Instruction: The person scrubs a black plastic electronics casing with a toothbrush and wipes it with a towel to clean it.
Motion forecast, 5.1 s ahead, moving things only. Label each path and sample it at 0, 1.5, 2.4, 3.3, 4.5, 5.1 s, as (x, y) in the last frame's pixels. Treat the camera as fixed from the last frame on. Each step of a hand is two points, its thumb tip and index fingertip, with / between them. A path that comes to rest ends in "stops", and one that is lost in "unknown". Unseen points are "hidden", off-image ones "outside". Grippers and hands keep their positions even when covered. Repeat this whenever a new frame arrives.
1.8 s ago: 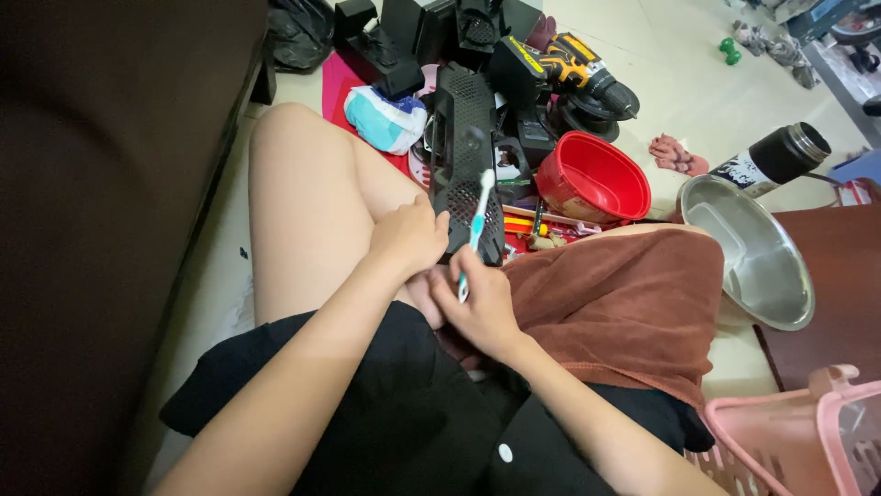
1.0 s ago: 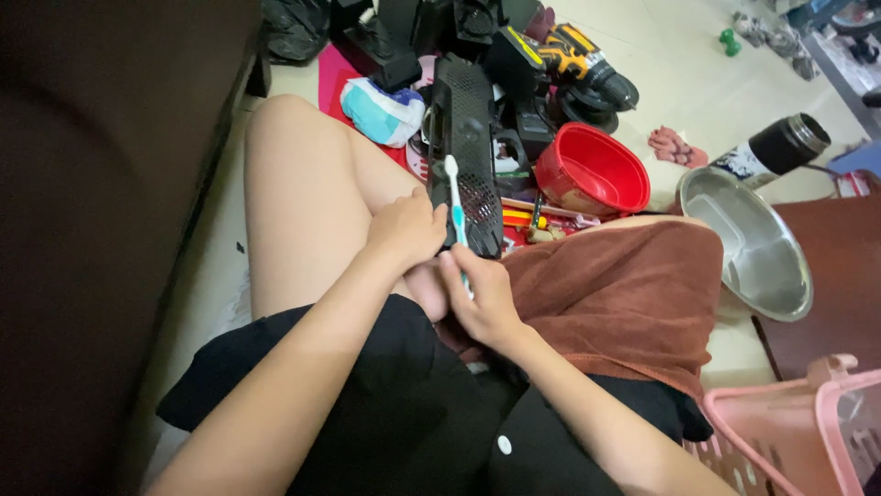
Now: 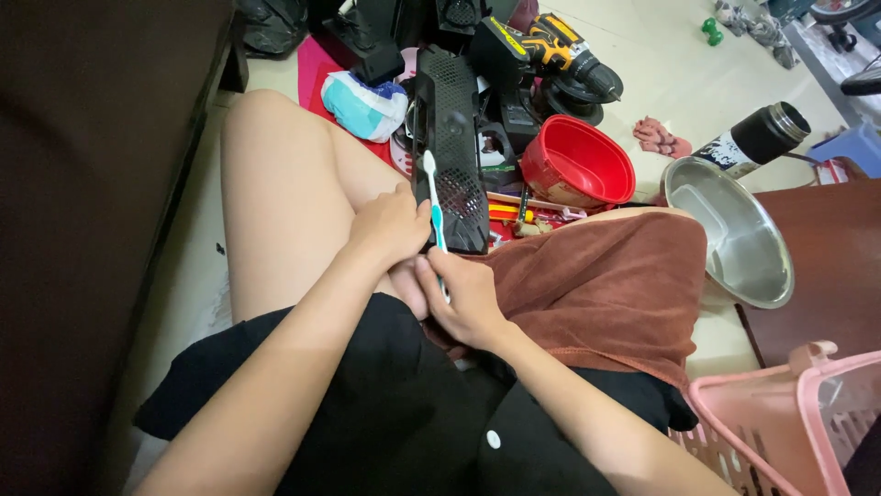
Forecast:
white and teal toothbrush: (438, 218) (439, 216) (451, 211) (443, 214) (532, 201) (489, 129)
right hand: (420, 262)/(433, 282) (419, 260)/(433, 280) (431, 248)/(437, 267) (424, 258)/(436, 276) (517, 221)/(515, 222) (480, 142)/(483, 140)

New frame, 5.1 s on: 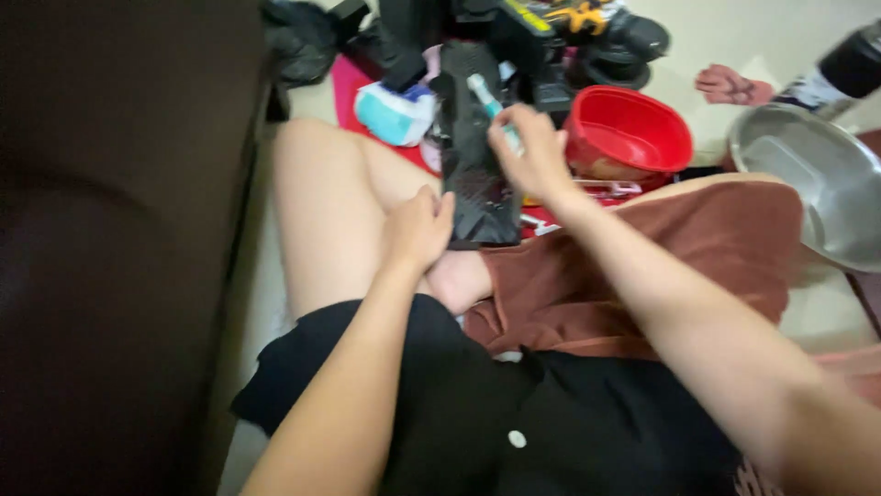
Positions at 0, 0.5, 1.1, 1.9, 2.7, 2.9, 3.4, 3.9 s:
white and teal toothbrush: (500, 117) (514, 180) (538, 128) (538, 144) (524, 153) (515, 158) (526, 154) (515, 159)
right hand: (492, 132)/(496, 129) (526, 209)/(523, 199) (563, 156)/(557, 133) (562, 163)/(549, 152) (541, 168)/(539, 176) (528, 175)/(528, 185) (534, 171)/(540, 182) (526, 178)/(532, 187)

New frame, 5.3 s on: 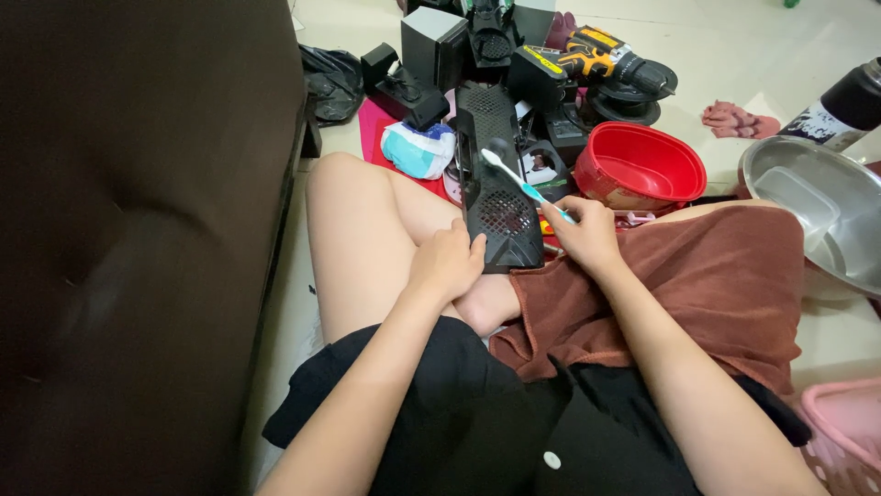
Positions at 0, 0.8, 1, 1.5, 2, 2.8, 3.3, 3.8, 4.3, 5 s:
white and teal toothbrush: (530, 192) (538, 187) (536, 188) (533, 189) (539, 186) (539, 184) (552, 171) (583, 158) (567, 216) (563, 216)
black perforated plastic casing: (494, 172) (491, 172) (491, 172) (492, 171) (492, 171) (491, 172) (494, 171) (533, 237) (527, 261) (527, 258)
left hand: (482, 237)/(460, 241) (479, 237)/(457, 241) (478, 237)/(457, 242) (480, 237)/(457, 241) (480, 237)/(459, 241) (473, 174)/(466, 189) (466, 163)/(462, 167) (495, 233)/(499, 226) (498, 253)/(499, 262) (497, 247)/(495, 254)
right hand: (543, 208)/(548, 216) (548, 204)/(552, 213) (548, 205)/(551, 213) (546, 206)/(550, 215) (549, 203)/(554, 213) (550, 202)/(553, 211) (559, 194)/(556, 204) (602, 177)/(596, 169) (585, 223)/(584, 220) (562, 220)/(579, 230)

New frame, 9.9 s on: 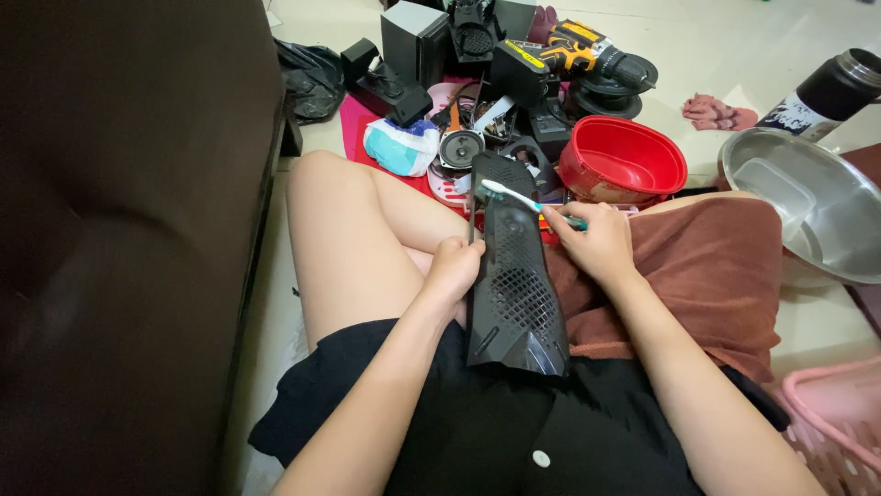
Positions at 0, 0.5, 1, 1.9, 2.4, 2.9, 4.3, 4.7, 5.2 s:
left hand: (486, 241)/(485, 253) (486, 242)/(484, 253) (484, 241)/(479, 250) (477, 243)/(465, 246) stops
right hand: (546, 211)/(553, 222) (544, 213)/(559, 230) (540, 211)/(553, 223) (532, 219)/(531, 212) (545, 210)/(549, 217) (528, 205)/(536, 212) (528, 203)/(539, 220) (529, 204)/(541, 226) (529, 205)/(543, 229)

